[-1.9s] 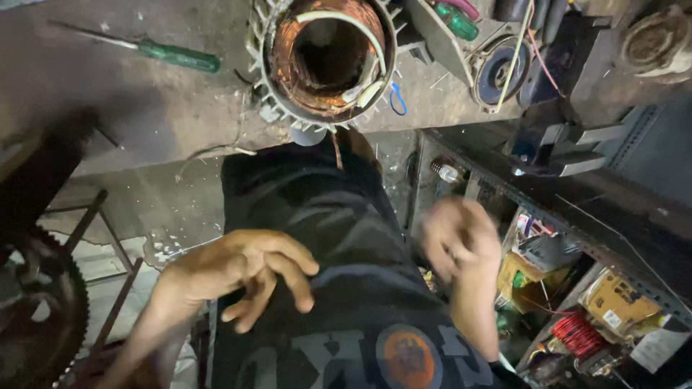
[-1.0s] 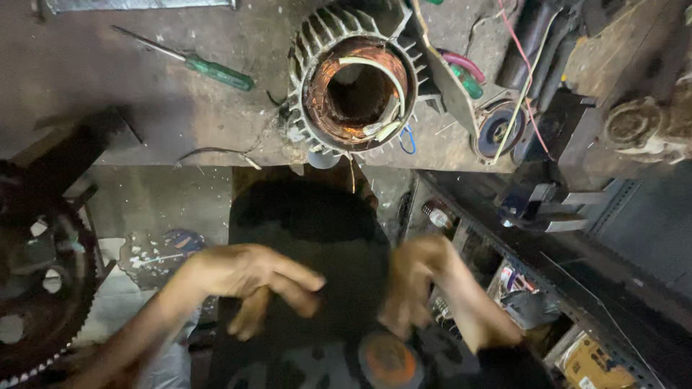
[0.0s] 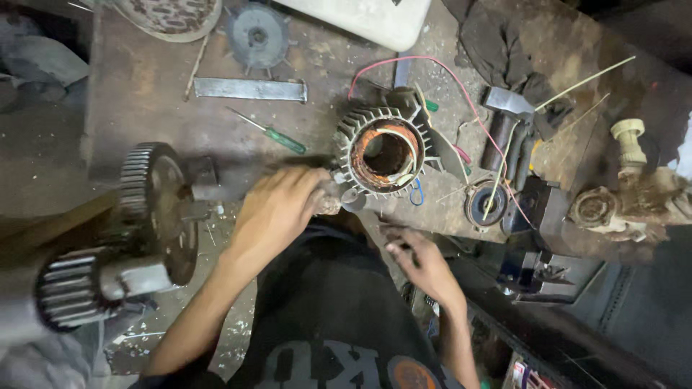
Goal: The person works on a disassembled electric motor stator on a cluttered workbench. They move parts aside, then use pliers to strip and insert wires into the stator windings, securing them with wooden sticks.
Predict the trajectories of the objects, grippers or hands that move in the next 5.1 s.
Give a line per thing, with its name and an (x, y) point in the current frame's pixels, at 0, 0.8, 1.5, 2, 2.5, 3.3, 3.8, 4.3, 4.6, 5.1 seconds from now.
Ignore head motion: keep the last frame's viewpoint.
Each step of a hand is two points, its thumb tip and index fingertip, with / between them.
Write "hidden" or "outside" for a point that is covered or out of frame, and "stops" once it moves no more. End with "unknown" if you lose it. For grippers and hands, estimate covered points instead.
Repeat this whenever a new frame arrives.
shiny flat metal strip: (251, 90) (246, 86) (249, 103) (436, 289) (451, 379) hidden hidden hidden hidden hidden
left hand: (318, 198)/(321, 178) (267, 212)/(273, 200) (269, 221)/(277, 206) (293, 199)/(307, 187) (387, 271)/(400, 264) (428, 343)/(427, 327) (387, 322)/(382, 308) (404, 237)/(401, 229) (393, 234)/(390, 227) (385, 228)/(387, 215)
right hand: (390, 249)/(387, 231) (259, 98)/(256, 63) (276, 161)/(269, 145) (421, 300)/(423, 291) (463, 370)/(453, 374) outside (550, 382)/outside (450, 311)/(448, 293) (463, 255)/(469, 242) (459, 224)/(488, 171)

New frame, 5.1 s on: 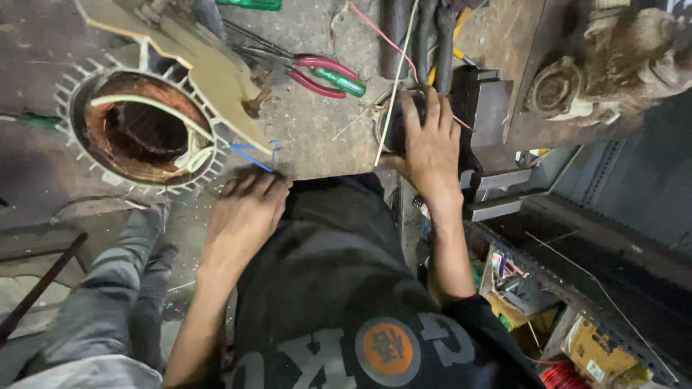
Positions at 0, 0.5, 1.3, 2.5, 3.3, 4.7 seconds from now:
finned motor stator with copper windings: (146, 124) (146, 124) (146, 124) (146, 124) (156, 110) (232, 116)
round motor end cover: (402, 124) (405, 124) (403, 124) (358, 120) hidden hidden
left hand: (282, 200)/(282, 182) (307, 194)/(309, 178) (360, 140)/(362, 115) (167, 232)/(131, 211) (209, 180)/(91, 78) outside
right hand: (388, 163)/(407, 90) (384, 166)/(419, 105) (382, 162)/(434, 94) (337, 153)/(391, 92) (333, 84)/(312, 41) (348, 128)/(341, 134)

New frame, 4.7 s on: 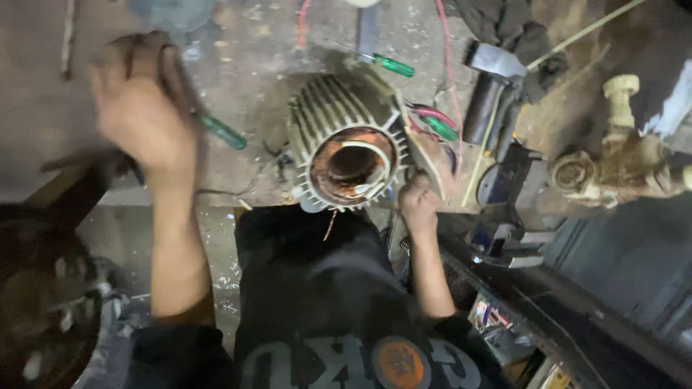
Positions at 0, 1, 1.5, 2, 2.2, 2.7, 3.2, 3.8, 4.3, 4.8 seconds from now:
finned motor stator with copper windings: (346, 146) (348, 155) (348, 155) (348, 155) (348, 155) (348, 155) (351, 139) (353, 158) (370, 212) (414, 211)
round motor end cover: hidden (426, 174) (455, 213) (315, 262) (236, 245) (150, 130) (151, 142) (142, 128) stops
left hand: (163, 60)/(154, 43) (230, 186)/(233, 174) (319, 251)/(321, 232) (281, 308)/(285, 274) (205, 286)/(210, 250) (126, 158)/(117, 132) (235, 205)/(137, 185) (301, 233)/(237, 163) (316, 220)/(342, 192) (380, 264)/(400, 239)
right hand: (420, 173)/(408, 176) (397, 196)/(464, 166) (457, 249)/(456, 193) (322, 306)/(364, 237) (307, 306)/(311, 241) (417, 178)/(443, 154) (375, 157)/(421, 108) (392, 193)/(418, 173) (392, 253)/(414, 229) (439, 236)/(441, 227)

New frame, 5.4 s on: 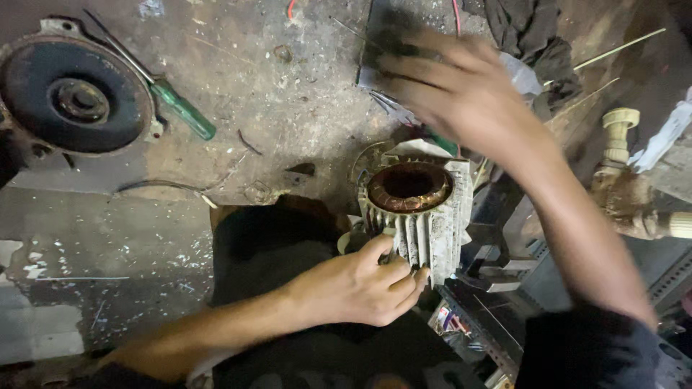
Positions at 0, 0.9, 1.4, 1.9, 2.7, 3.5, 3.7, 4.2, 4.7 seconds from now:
finned motor stator with copper windings: (416, 216) (429, 204) (432, 206) (437, 201) (436, 185) (348, 171) (343, 175) (342, 173) (340, 168)
red-handled pliers: (398, 115) (398, 115) (398, 115) (419, 109) (462, 54) stops
thin dark metal blade: (371, 49) (435, 46) hidden hidden hidden hidden hidden hidden hidden
left hand: (396, 297)/(418, 276) (431, 285)/(448, 259) (435, 283)/(450, 261) (440, 281)/(460, 253) (417, 253)/(440, 217) (286, 197)/(281, 133) (188, 82)/(175, 50) outside outside
right hand: (414, 109)/(389, 82) (450, 54)/(442, 33) (476, 44)/(458, 32) (425, 122)/(430, 86) (538, 167)/(513, 140) (411, 147)/(421, 122) (401, 153)/(414, 136) (398, 147)/(411, 132) (394, 137)/(407, 118)

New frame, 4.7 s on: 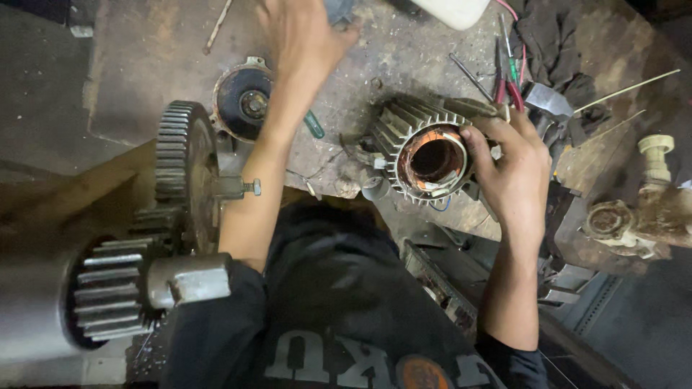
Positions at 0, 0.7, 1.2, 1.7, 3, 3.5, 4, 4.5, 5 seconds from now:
finned motor stator with copper windings: (426, 153) (425, 151) (426, 151) (426, 154) (418, 154) (407, 155) stops
dark cloth rag: (554, 54) (554, 54) (554, 54) (554, 54) (554, 54) (554, 54) (554, 54) (675, 132) (654, 169)
blue-grey plastic cooling fan: (330, 9) (330, 16) (347, 10) stops
left hand: (359, 23)/outside (357, 54)/outside (263, 29)/outside unknown
right hand: (466, 131)/(476, 118) (464, 125)/(476, 112) (464, 123)/(476, 114) (463, 124)/(476, 112) (611, 111)/(588, 114) unknown

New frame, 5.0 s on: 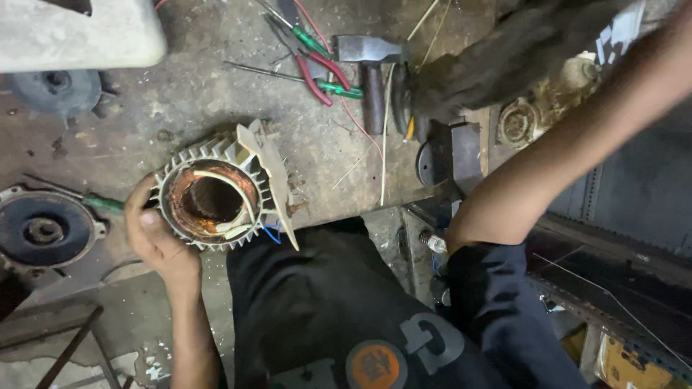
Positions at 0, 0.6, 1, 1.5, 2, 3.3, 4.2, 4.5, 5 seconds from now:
red-handled pliers: (309, 63) (309, 63) (365, 4) (355, 10) (355, 10) (355, 10) (355, 10) (355, 10) hidden
dark cloth rag: (508, 59) (411, 66) stops
left hand: (148, 216)/(155, 181) (146, 210)/(157, 176) (150, 209)/(157, 172) (146, 202)/(159, 170) (138, 207)/(151, 175) (183, 228)/(170, 223) (41, 151)/(25, 149) (37, 154)/(10, 141) (161, 195)/(163, 165)
right hand: (658, 2)/(667, 12) (318, 86)/(322, 50) (374, 11)/outside (368, 59)/(376, 51) (319, 174)/(314, 154) (356, 211)/(353, 207) (296, 210)/(308, 180) (317, 207)/(322, 171) (366, 92)/(389, 61)

